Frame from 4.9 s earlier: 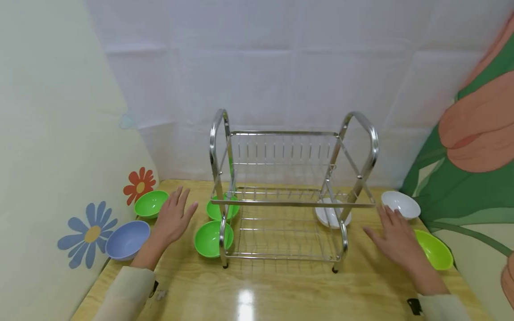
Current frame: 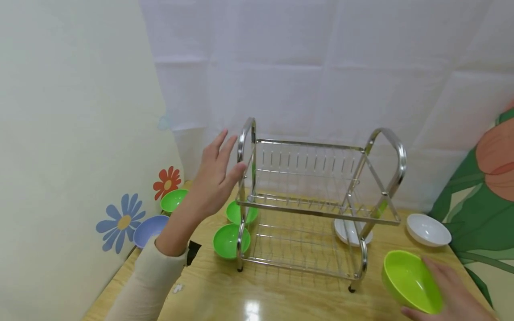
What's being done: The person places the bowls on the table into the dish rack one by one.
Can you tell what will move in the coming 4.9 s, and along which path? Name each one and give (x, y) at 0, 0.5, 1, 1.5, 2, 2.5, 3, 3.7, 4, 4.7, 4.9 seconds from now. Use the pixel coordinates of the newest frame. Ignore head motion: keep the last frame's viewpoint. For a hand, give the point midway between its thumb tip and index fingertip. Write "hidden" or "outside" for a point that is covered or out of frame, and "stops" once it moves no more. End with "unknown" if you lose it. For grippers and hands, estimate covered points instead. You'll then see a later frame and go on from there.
lime green bowl: (412, 283) (365, 277) (335, 263) (312, 258) (299, 262) (294, 257) (291, 246) (293, 245) (294, 246) (289, 244) (294, 241)
left hand: (243, 148) (263, 218) (299, 269) (304, 261) (299, 263) (295, 258) (290, 248) (293, 246) (295, 248) (287, 249) (281, 246)
right hand: (418, 281) (370, 277) (338, 266) (314, 264) (303, 263) (299, 259) (312, 232) (309, 227) (307, 226) (303, 224) (305, 222)

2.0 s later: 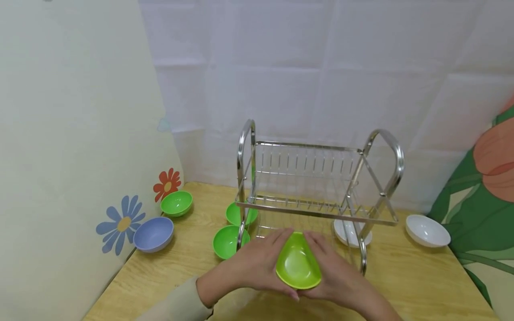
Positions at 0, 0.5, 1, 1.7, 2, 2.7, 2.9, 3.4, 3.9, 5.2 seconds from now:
lime green bowl: (298, 262) (293, 258) (290, 246) (292, 245) (293, 247) (289, 245) (293, 242) (289, 237) (279, 237) (270, 249)
left hand: (299, 263) (294, 258) (289, 248) (293, 247) (294, 249) (286, 250) (280, 247) (261, 219) (256, 154) (265, 123)
right hand: (302, 263) (298, 260) (311, 233) (308, 228) (306, 227) (302, 224) (305, 223) (298, 215) (285, 224) (269, 227)

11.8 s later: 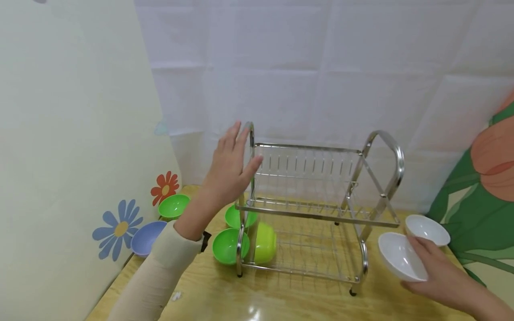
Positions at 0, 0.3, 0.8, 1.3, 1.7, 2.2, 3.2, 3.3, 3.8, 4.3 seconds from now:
white bowl: hidden (398, 266) (359, 264) (332, 256) (317, 257) (308, 256) (298, 243) (298, 243) (305, 246) (307, 247)

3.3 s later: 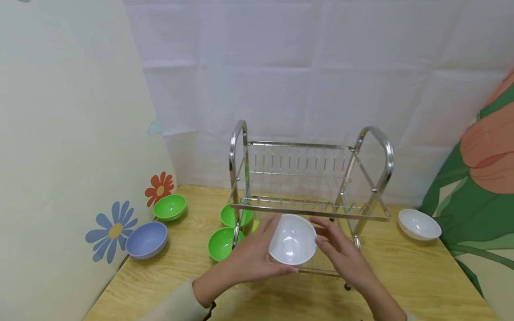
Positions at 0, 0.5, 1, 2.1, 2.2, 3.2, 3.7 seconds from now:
white bowl: (292, 240) (299, 243) (301, 244) (305, 241) (305, 240) (291, 239) (286, 242)
left hand: (293, 242) (296, 245) (300, 246) (291, 253) (288, 250) (255, 139) (255, 129)
right hand: (316, 230) (317, 223) (314, 224) (322, 220) (322, 219) (296, 220) (286, 221)

